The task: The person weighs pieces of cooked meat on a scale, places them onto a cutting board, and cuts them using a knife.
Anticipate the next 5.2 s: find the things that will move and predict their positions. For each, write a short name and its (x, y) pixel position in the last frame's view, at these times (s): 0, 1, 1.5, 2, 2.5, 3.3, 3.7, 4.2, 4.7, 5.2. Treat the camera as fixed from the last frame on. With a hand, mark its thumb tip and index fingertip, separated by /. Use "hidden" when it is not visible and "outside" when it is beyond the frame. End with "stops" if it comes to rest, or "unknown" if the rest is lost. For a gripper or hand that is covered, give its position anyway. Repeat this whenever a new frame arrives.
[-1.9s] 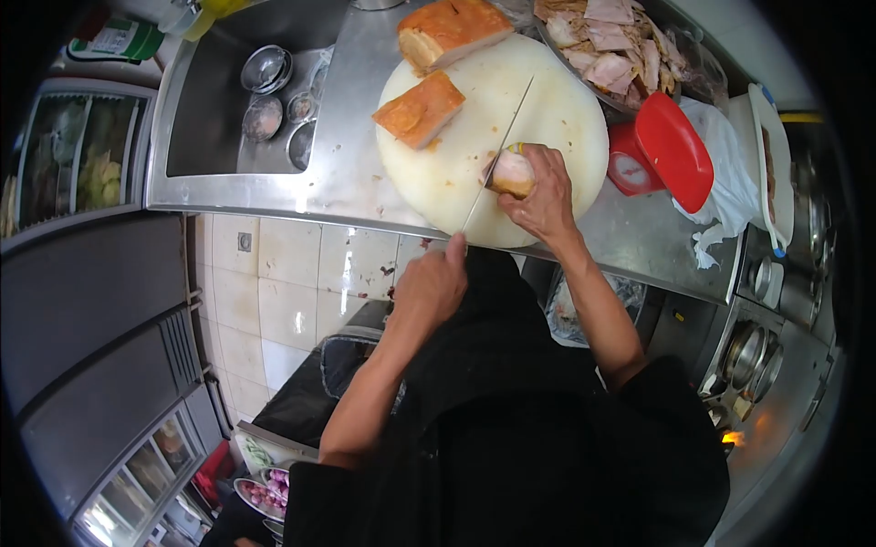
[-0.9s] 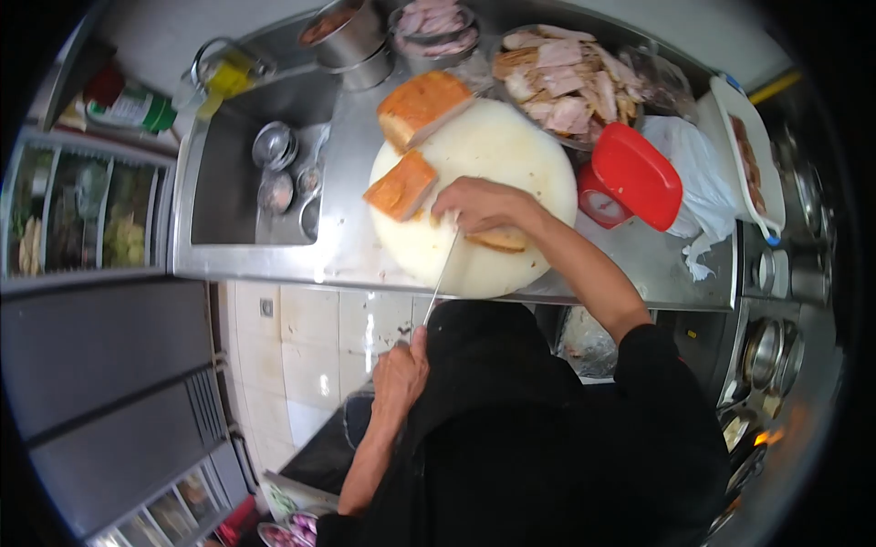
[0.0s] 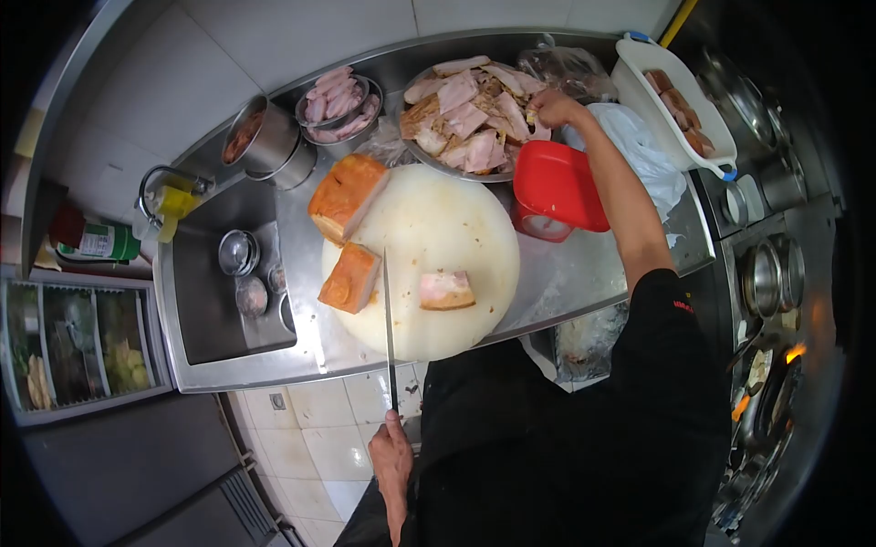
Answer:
long kitchen knife: (390, 342) (365, 349) (355, 360) (368, 368) (384, 357) (405, 237) (424, 246) (353, 306) (310, 402) (329, 383)
short block of roast pork: (446, 289) (428, 254) (555, 167) (560, 177) (564, 187) (680, 86) (667, 123) hidden hidden hidden
oblong block of roast pork: (350, 278) (350, 278) (350, 278) (350, 278) (350, 278) (350, 278) (350, 278) (350, 278) (347, 282) (505, 178)
left hand: (389, 411)/(400, 432) (372, 427)/(393, 449) (361, 429)/(377, 455) (367, 434)/(382, 458) (378, 423)/(392, 448) (435, 320)/(430, 332) (447, 313)/(456, 345) (378, 388)/(403, 413) (337, 461)/(367, 475) (340, 447)/(360, 466)
right hand: (546, 122)/(535, 118) (439, 280)/(426, 247) (555, 196)/(558, 151) (557, 204)/(569, 154) (561, 197)/(572, 144) (685, 100)/(680, 66) (668, 124)/(662, 104) (608, 115)/(598, 67) (360, 294)/(340, 274) (509, 205)/(504, 153)

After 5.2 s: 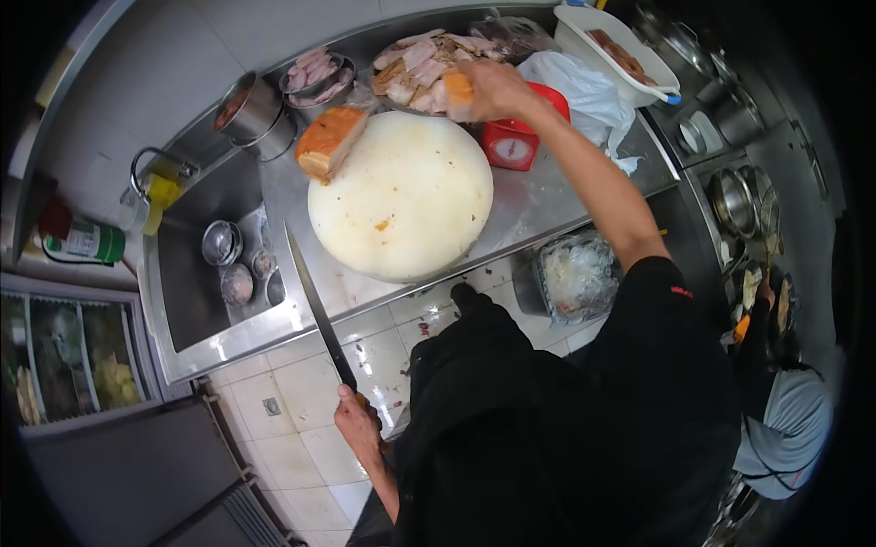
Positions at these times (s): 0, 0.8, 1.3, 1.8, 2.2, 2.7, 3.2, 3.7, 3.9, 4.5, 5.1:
long kitchen knife: (320, 315) (336, 319) (336, 295) (344, 275) (346, 270) (350, 270) (356, 267) (379, 217) (381, 211) (383, 209) (381, 197)
oblong block of roast pork: (463, 93) (512, 101) (419, 130) (403, 172) (402, 186) (405, 180) (389, 193) (387, 204) stops
left hand: (338, 386)/(363, 411) (351, 385)/(374, 414) (349, 363)/(373, 394) (362, 346)/(389, 377) (363, 342)/(391, 371) (366, 341)/(392, 367) (371, 340)/(399, 369) (391, 287)/(413, 324) (392, 280)/(413, 319) (392, 272)/(408, 310) (394, 253)/(408, 286)
right hand: (470, 113)/(459, 76) (515, 119)/(504, 77) (441, 140)/(418, 115) (421, 119)/(410, 99) (432, 194)/(402, 163) (442, 194)/(411, 157) (388, 194)/(407, 177) (384, 187)/(387, 171) (384, 187)/(387, 171) (383, 195)/(386, 175) (384, 194)/(387, 178)

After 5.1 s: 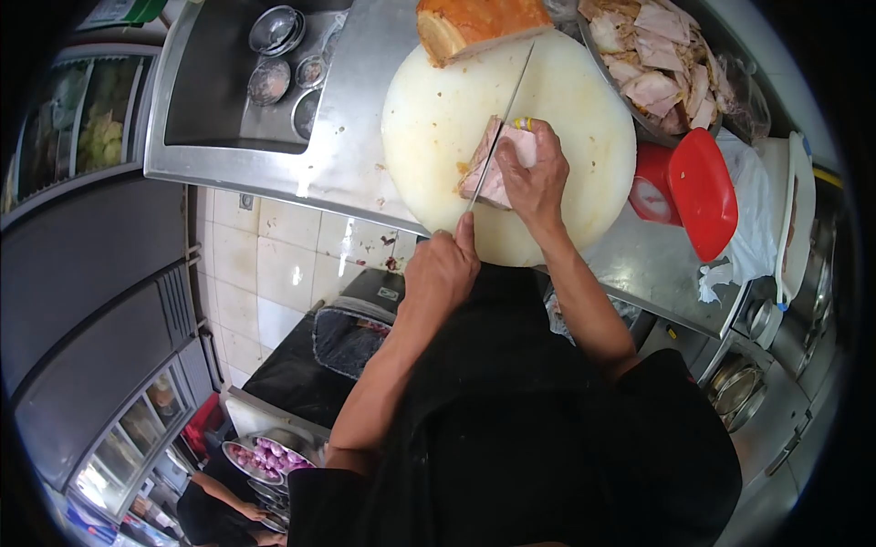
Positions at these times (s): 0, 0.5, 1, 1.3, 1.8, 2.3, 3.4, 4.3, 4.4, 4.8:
long kitchen knife: (497, 139) (481, 169) (448, 245) (445, 245) (429, 230) (391, 219) (373, 238) (369, 249) (371, 247) (385, 238)
oblong block of roast pork: (504, 164) (502, 167) (519, 179) (519, 179) (519, 179) (503, 178) (709, 194) (709, 204) stops
broad pork slice: hidden (472, 157) (455, 175) (533, 54) (612, 38) (619, 47) stops
left hand: (462, 223)/(450, 258) (446, 261)/(431, 295) (417, 310)/(406, 337) (409, 326)/(405, 361) (398, 316)/(400, 354) (363, 313)/(372, 351) (333, 314)/(337, 350) (333, 326)/(345, 352) (334, 325)/(348, 352) (345, 317)/(357, 346)
right hand: (503, 145)/(522, 128) (503, 140)/(514, 107) (465, 164)/(447, 147) (543, 71)/(533, 39) (617, 48)/(624, 18) (526, 200)/(488, 153) (693, 210)/(721, 161) (706, 208)/(740, 165) (712, 201)/(742, 165) (702, 215)/(724, 176)

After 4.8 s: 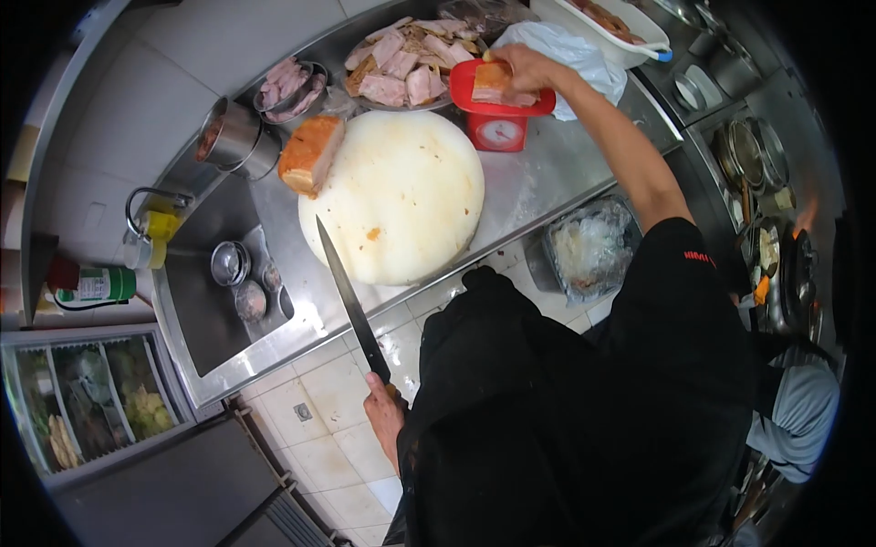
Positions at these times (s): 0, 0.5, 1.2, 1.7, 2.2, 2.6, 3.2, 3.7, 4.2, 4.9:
long kitchen knife: (352, 304) (353, 277) (365, 233) (377, 251) (390, 269) (362, 245) (321, 295) (327, 292) (314, 309) (327, 308)
oblong block of roast pork: (502, 83) (393, 145) (378, 211) (381, 214) (382, 214) (383, 212) (391, 204) (387, 203) (384, 180) (382, 232)
small pale pork trimming: hidden hidden hidden hidden (304, 209) (304, 209) (339, 98) hidden hidden hidden
left hand: (363, 372)/(400, 401) (369, 350)/(403, 381) (385, 304)/(411, 335) (393, 315)/(416, 350) (406, 327)/(427, 360) (380, 314)/(404, 343) (353, 355)/(399, 376) (354, 353)/(396, 375) (346, 373)/(390, 392) (357, 370)/(397, 390)
right hand: (509, 95)/(492, 63) (417, 151)/(397, 124) (389, 222)/(369, 196) (391, 221)/(368, 197) (389, 222)/(369, 197) (370, 200)/(357, 178) (357, 142)/(347, 127) (402, 192)/(364, 173) (372, 139)/(378, 144) (402, 228)/(375, 223)

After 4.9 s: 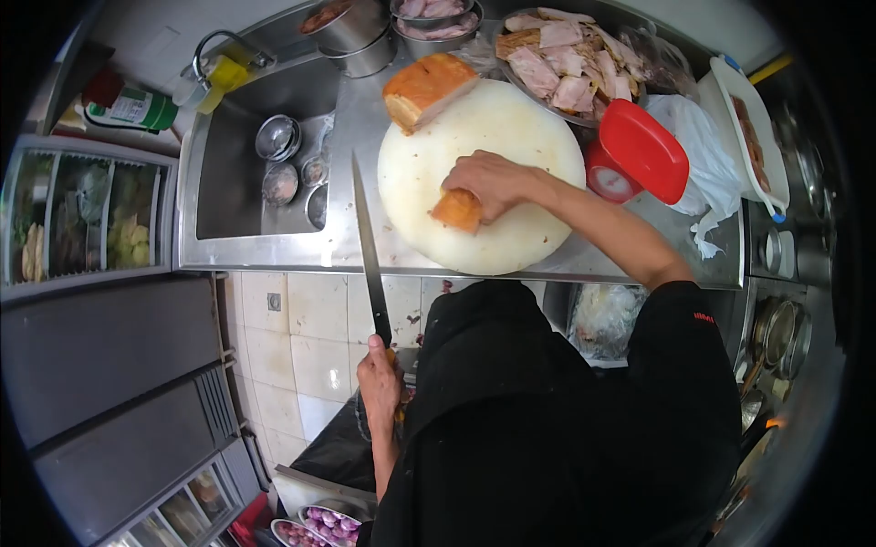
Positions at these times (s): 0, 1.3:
long kitchen knife: (370, 257) (436, 192)
oblong block of roast pork: (458, 209) (454, 191)
left hand: (370, 334)/(395, 367) (423, 265)/(430, 302)
right hand: (482, 219)/(458, 197) (461, 207)/(460, 179)

